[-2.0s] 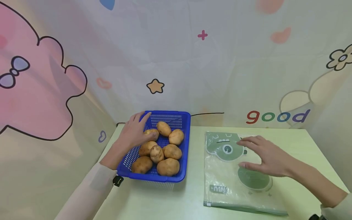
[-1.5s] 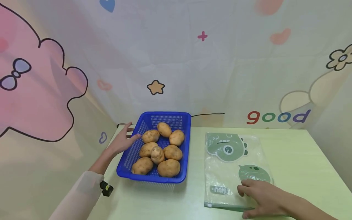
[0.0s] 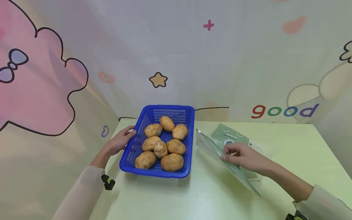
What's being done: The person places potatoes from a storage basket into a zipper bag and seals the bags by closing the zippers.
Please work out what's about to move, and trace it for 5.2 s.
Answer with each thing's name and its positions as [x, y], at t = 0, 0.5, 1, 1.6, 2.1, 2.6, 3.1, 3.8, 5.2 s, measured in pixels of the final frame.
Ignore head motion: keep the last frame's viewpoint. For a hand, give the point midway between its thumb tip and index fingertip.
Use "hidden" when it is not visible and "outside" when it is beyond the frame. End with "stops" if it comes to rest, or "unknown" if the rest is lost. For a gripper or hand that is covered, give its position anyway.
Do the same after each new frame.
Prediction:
translucent zipper bag with green cartoon print: [234, 156] [215, 150] [206, 147] [205, 147] [216, 139] [219, 142] [218, 143] [218, 145] [221, 147]
small round scuffed potato: [161, 149] [161, 149] [161, 149] [161, 149] [161, 149] [161, 149] [161, 149] [160, 148] [197, 128]
left hand: [141, 128] [141, 127] [143, 119] [182, 125] [175, 125] [179, 128] [180, 126] [167, 143] [196, 122]
right hand: [223, 157] [194, 127] [185, 127] [191, 127] [224, 118] [216, 125] [214, 125] stops

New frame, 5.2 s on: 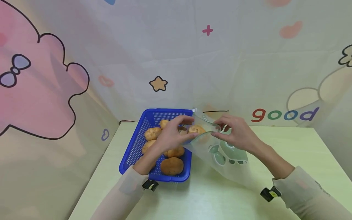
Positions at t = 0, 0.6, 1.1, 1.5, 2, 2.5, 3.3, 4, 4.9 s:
small round scuffed potato: [196, 131] [214, 145] [214, 145] [214, 145] [214, 145] [214, 145] hidden hidden hidden
oval brown potato: [175, 151] [175, 151] [175, 150] [175, 150] [165, 138] [180, 126] [196, 131] [206, 146] [206, 146]
left hand: [196, 125] [176, 137] [177, 145] [177, 145] [167, 134] [180, 124] [195, 129] [178, 138] [177, 156]

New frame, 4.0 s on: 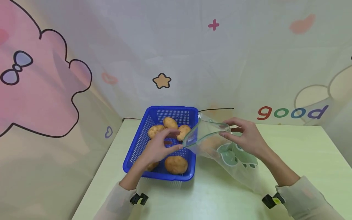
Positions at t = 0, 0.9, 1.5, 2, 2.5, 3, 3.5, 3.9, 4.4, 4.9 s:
large plump potato: [176, 164] [177, 160] [187, 129] [201, 131] [209, 138] stops
left hand: [183, 137] [181, 154] [189, 126] [202, 127] [194, 126] [182, 120] [188, 119] [188, 125] [189, 129] [189, 130]

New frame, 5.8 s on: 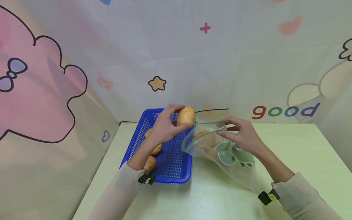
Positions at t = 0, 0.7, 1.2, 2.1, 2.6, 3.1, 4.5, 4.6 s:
translucent zipper bag with green cartoon print: [221, 152] [222, 152] [221, 153] [221, 145] [230, 134] [224, 145] [219, 149] [219, 150]
golden potato: [186, 117] [196, 132] [199, 136] [209, 141] [225, 137] hidden hidden hidden
left hand: [189, 115] [196, 128] [197, 132] [193, 132] [200, 110] [187, 129] [172, 124] [172, 124]
right hand: [217, 127] [216, 129] [216, 129] [229, 120] [250, 101] [222, 109] [208, 120] [208, 120]

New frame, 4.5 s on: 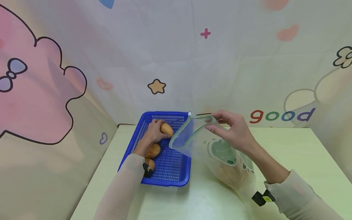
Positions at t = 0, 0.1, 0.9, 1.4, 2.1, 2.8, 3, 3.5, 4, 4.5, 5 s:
smooth oblong potato: [167, 130] [167, 130] [170, 125] [171, 107] [186, 130] [210, 160] stops
dimpled oval potato: [152, 150] [152, 150] [152, 150] [152, 150] [152, 150] [152, 150] [152, 150] [151, 150] [153, 150] [155, 141] [180, 129]
left hand: [171, 127] [170, 127] [170, 124] [170, 110] [183, 129] [178, 131] [169, 132] [157, 142] [158, 144] [160, 138] [183, 127]

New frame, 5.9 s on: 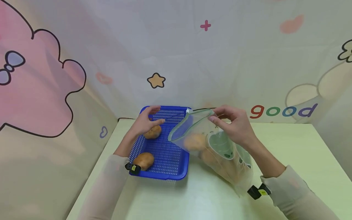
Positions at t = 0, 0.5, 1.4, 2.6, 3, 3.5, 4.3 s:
translucent zipper bag with green cartoon print: [216, 149] [217, 148] [217, 148] [216, 148] [217, 147] [217, 148] [227, 139]
speckled oval potato: [152, 131] [153, 131] [167, 118] [193, 122] [198, 134] [198, 134] [219, 132]
left hand: [166, 114] [160, 123] [169, 115] [190, 123] [183, 121] [180, 135] [213, 107]
right hand: [210, 117] [212, 117] [213, 117] [213, 116] [212, 116] [214, 115] [254, 107]

